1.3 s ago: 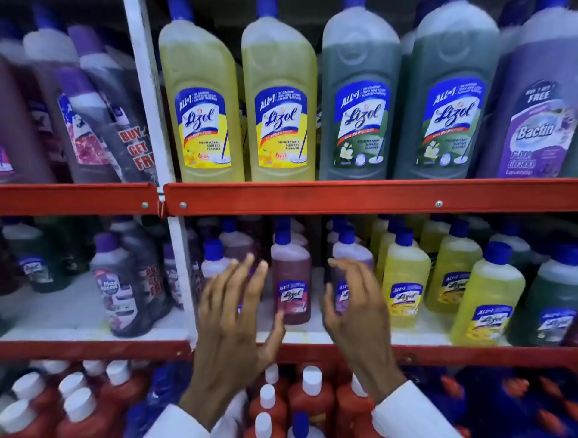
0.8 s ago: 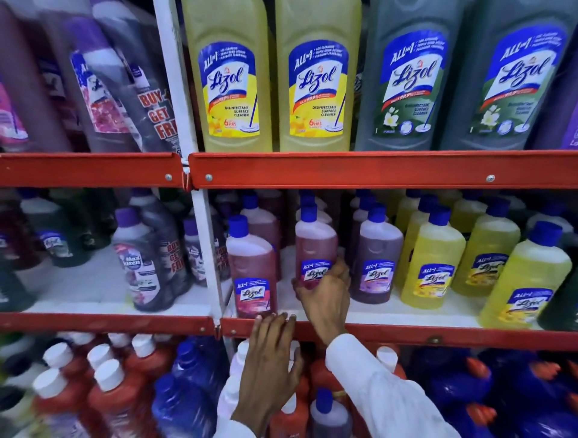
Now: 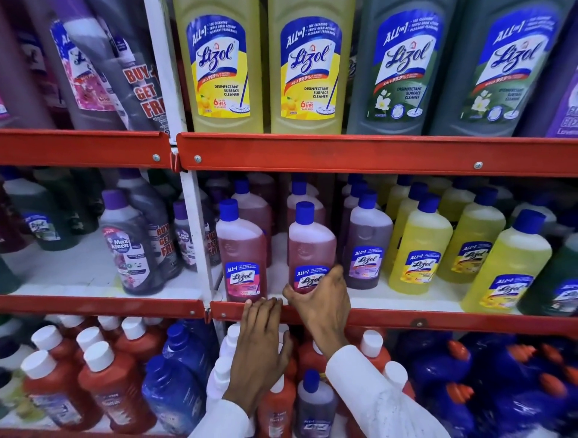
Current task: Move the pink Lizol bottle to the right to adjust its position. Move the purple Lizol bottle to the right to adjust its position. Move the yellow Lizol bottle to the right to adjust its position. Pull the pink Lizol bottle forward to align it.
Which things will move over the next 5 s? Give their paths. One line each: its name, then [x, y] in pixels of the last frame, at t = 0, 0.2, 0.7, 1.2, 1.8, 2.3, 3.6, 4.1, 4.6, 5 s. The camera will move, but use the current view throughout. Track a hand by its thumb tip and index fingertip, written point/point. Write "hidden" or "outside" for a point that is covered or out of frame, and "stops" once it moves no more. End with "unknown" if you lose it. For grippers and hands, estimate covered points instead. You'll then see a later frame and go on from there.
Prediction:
small purple Lizol bottle: [367, 244] [367, 244] [367, 240] [367, 243] [368, 258] stops
small yellow Lizol bottle: [420, 247] [420, 247] [420, 247] [420, 247] [420, 247] [422, 246] [438, 262] stops
left hand: [286, 334]/[279, 304] [286, 334]/[280, 305] [290, 330]/[281, 305] [290, 331]/[281, 306] [290, 329]/[281, 307] [291, 327]/[280, 307] [293, 325]/[280, 308] [295, 305]/[284, 284] [301, 297]/[295, 273] [295, 297]/[289, 275]
right hand: [283, 287]/[327, 272] [285, 289]/[329, 269] [347, 267]/[390, 259] [339, 266]/[383, 255] [340, 285]/[389, 271] [409, 263]/[444, 263] [413, 279]/[477, 274] [325, 311]/[334, 285] [323, 302]/[325, 281] [317, 301]/[322, 279]

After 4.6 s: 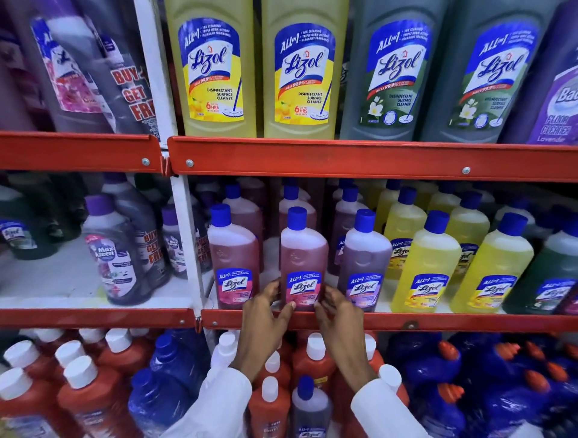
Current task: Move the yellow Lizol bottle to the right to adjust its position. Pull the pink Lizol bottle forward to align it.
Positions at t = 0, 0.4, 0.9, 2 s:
left hand: [295, 302]/[288, 279] [289, 303]/[282, 280] [301, 306]/[302, 293] [350, 301]/[340, 286]
right hand: [317, 307]/[318, 286] [311, 306]/[315, 284] [370, 307]/[376, 300] [373, 302]/[375, 284]

